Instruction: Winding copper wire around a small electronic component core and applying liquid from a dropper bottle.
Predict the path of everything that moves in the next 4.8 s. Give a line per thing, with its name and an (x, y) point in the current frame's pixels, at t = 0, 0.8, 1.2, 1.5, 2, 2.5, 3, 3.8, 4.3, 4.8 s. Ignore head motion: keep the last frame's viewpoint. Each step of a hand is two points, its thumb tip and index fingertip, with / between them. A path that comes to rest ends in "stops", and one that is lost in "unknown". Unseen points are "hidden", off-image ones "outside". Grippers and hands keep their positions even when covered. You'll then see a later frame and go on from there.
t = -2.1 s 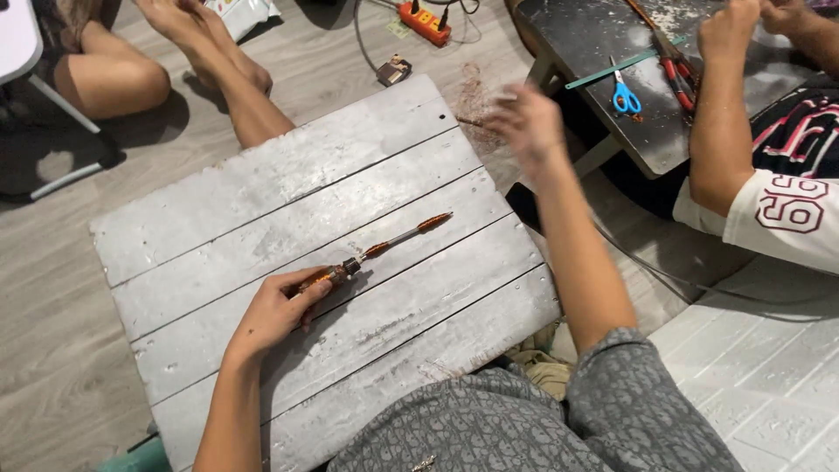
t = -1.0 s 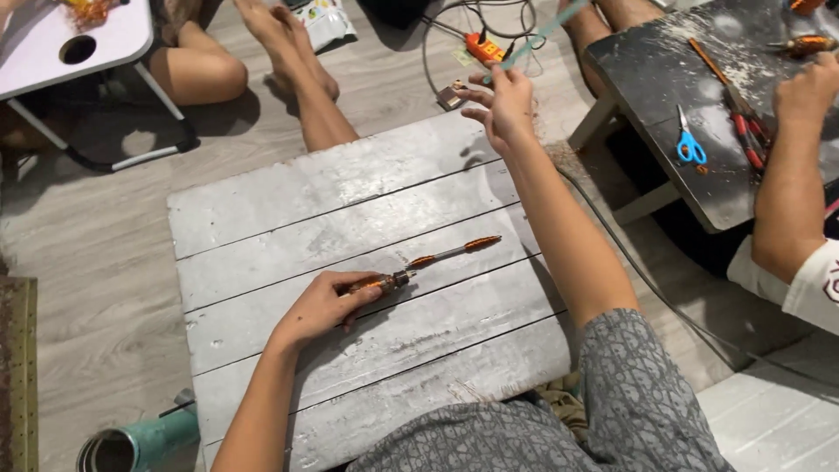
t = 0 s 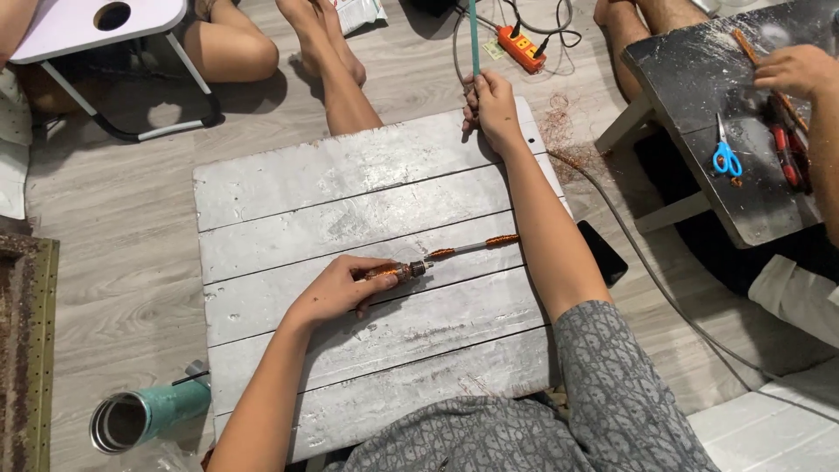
copper-wound core with dark tip: (389, 273) (403, 274) (397, 262) (376, 252) (358, 247) (345, 226) (355, 228) (350, 239) (330, 227) (237, 209)
orange and clear pen: (472, 246) (472, 246) (472, 246) (472, 246) (472, 246) (472, 246) (456, 231) (399, 217) (377, 224) (408, 212)
teal hacksaw blade: (473, 39) (671, 74) (690, 67) (671, 85) stops
left hand: (397, 282)/(400, 273) (409, 283)/(412, 272) (403, 273)/(399, 257) (385, 274)/(376, 242) (361, 261)/(348, 233) (359, 235)/(344, 218) (352, 237)/(356, 225) (360, 249)/(352, 228) (342, 235)/(338, 214) (232, 207)/(248, 228)
right hand: (476, 75)/(465, 80) (635, 121)/(635, 108) (647, 108)/(632, 119) (384, 248)/(376, 209) (363, 231)/(366, 220) (374, 234)/(378, 242) (386, 238)/(385, 244) (371, 253)/(378, 264) (391, 253)/(370, 233) (426, 210)/(412, 210)

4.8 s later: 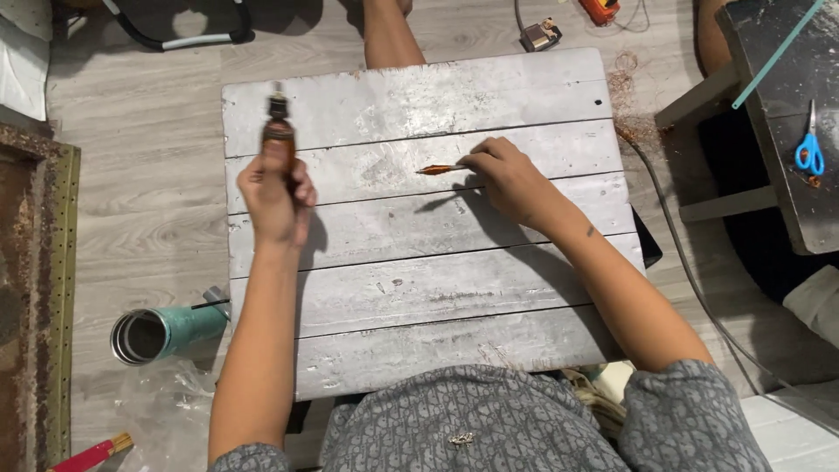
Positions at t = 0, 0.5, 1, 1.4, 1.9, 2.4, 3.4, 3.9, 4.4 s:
copper-wound core with dark tip: (278, 142) (149, 135) (76, 163) (58, 172) (37, 184) (315, 159) (418, 218) (405, 222) (395, 187)
orange and clear pen: (461, 167) (545, 170) (601, 157) (638, 151) (606, 166) (572, 201) stops
left hand: (273, 138)/(288, 164) (132, 141)/(154, 118) (49, 184)/(74, 150) (18, 202)/(33, 196) (21, 187)/(12, 173) (340, 169)/(324, 140) (417, 232)/(405, 208) (391, 228)/(389, 205) (390, 200)/(378, 185)
right hand: (477, 167)/(461, 165) (534, 180)/(531, 171) (596, 159)/(591, 156) (632, 154)/(634, 155) (600, 166)/(605, 165) (559, 147)/(551, 120) (434, 198)/(431, 203) (418, 221)/(433, 242) (414, 235)/(420, 262)

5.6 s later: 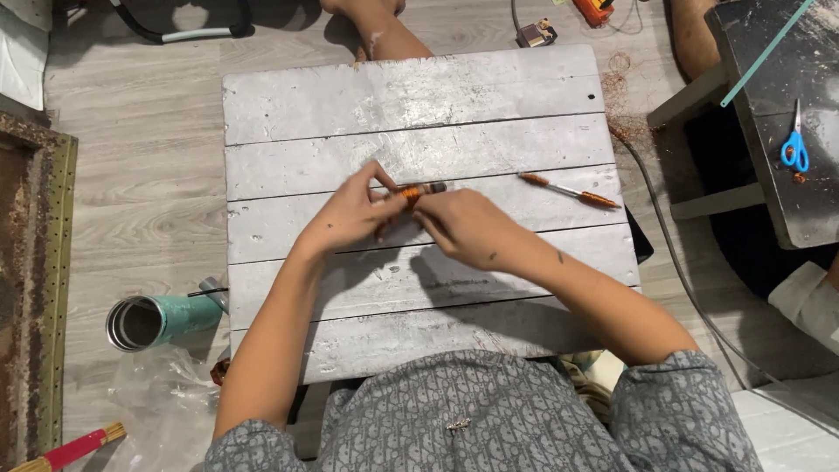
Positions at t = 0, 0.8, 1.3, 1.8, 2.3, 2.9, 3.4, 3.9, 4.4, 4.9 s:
copper-wound core with dark tip: (410, 195) (413, 191) (427, 233) (402, 182) (397, 180) (329, 144) (203, 119) (201, 121) (219, 114) (341, 146)
orange and clear pen: (568, 191) (568, 191) (513, 171) (471, 156) (479, 148) (502, 132) (557, 125) (545, 125) (539, 144) (553, 165)
left hand: (406, 201)/(394, 194) (410, 196)/(398, 187) (414, 236)/(411, 219) (406, 189)/(394, 173) (414, 193)/(400, 168) (345, 146)/(330, 128) (197, 110)/(216, 125) (190, 110)/(209, 124) (208, 111)/(232, 133) (353, 152)/(355, 140)
right hand: (425, 213)/(422, 227) (428, 212)/(433, 223) (439, 185)/(438, 196) (424, 203)/(421, 204) (458, 171)/(442, 162) (502, 137)/(495, 132) (551, 121)/(542, 112) (541, 124)/(538, 112) (536, 148)/(535, 126) (388, 187)/(380, 197)

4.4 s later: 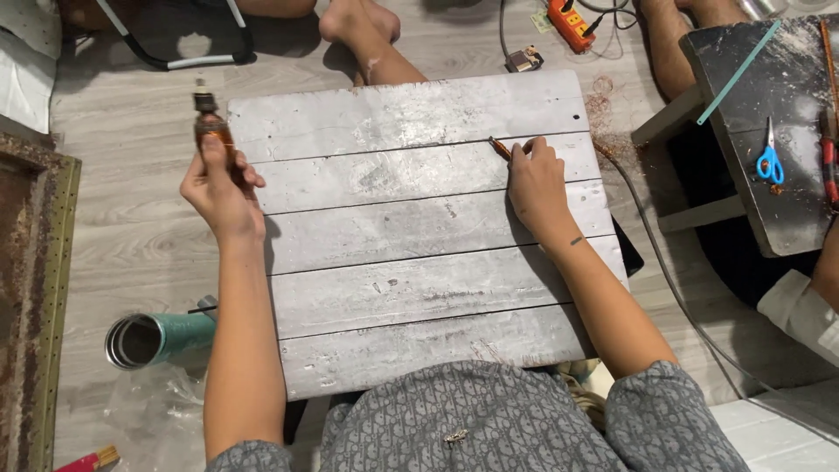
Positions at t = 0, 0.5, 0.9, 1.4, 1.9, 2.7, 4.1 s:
copper-wound core with dark tip: (214, 139) (330, 166) (386, 222) (366, 178) (401, 222) (394, 211) (319, 158)
orange and clear pen: (515, 161) (525, 178) (525, 178) (525, 178) (525, 178) hidden (472, 182)
left hand: (204, 136)/(226, 156) (341, 171)/(343, 161) (377, 223)/(370, 206) (361, 182)/(348, 177) (396, 222)/(386, 215) (394, 215)/(379, 208) (319, 153)/(330, 170)
right hand: (513, 165)/(512, 145) (375, 203)/(367, 212) (410, 206)/(412, 215) (392, 208)/(395, 222) (414, 197)/(413, 201) (411, 206)/(414, 212) (471, 188)/(467, 181)

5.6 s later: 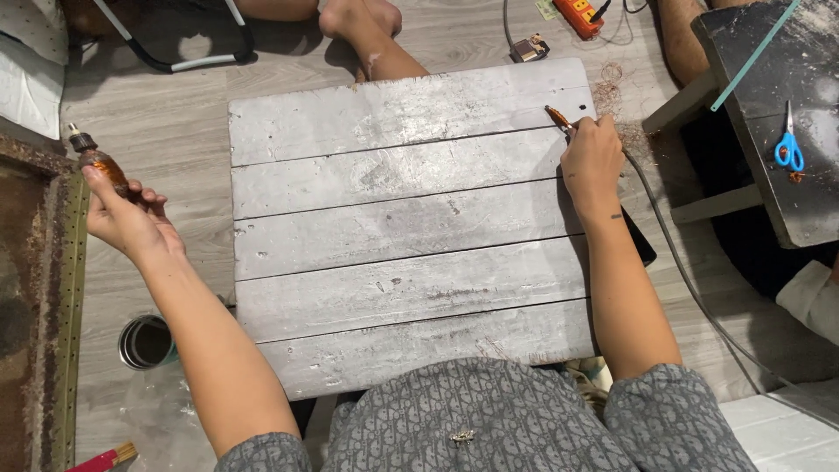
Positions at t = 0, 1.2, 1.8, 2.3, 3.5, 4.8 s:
copper-wound core with dark tip: (102, 172) (349, 180) (398, 217) (395, 227) (403, 208) (417, 243)
orange and clear pen: (573, 132) (569, 161) stops
left hand: (84, 171)/(116, 179) (348, 181)/(359, 179) (389, 221)/(379, 211) (380, 225)/(376, 217) (398, 211)/(391, 207) (404, 244)/(400, 213)
right hand: (576, 133)/(580, 139) (392, 211)/(390, 228) (407, 203)/(412, 206) (413, 209)/(410, 211) (424, 221)/(425, 223) (428, 217)/(431, 224)

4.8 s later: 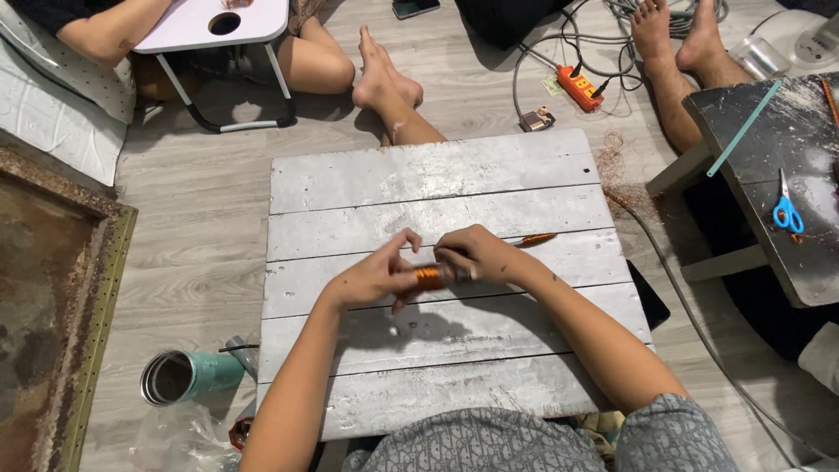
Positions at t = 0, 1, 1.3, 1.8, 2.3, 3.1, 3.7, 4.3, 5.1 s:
copper-wound core with dark tip: (431, 277) (411, 226) (400, 219) (308, 196) (253, 192) (263, 187) (385, 216) (415, 275) (377, 218)
left hand: (420, 276)/(417, 250) (415, 225)/(416, 240) (399, 214)/(404, 235) (299, 190)/(314, 206) (241, 185)/(259, 200) (255, 183)/(273, 201) (387, 220)/(390, 223) (412, 282)/(410, 259) (371, 215)/(363, 213)
right hand: (442, 254)/(444, 261) (440, 260)/(431, 256) (447, 249)/(439, 249) (459, 234)/(454, 234) (473, 216)/(465, 217) (486, 208)/(478, 211) (408, 243)/(405, 227) (432, 238)/(426, 234) (409, 252)/(401, 251)

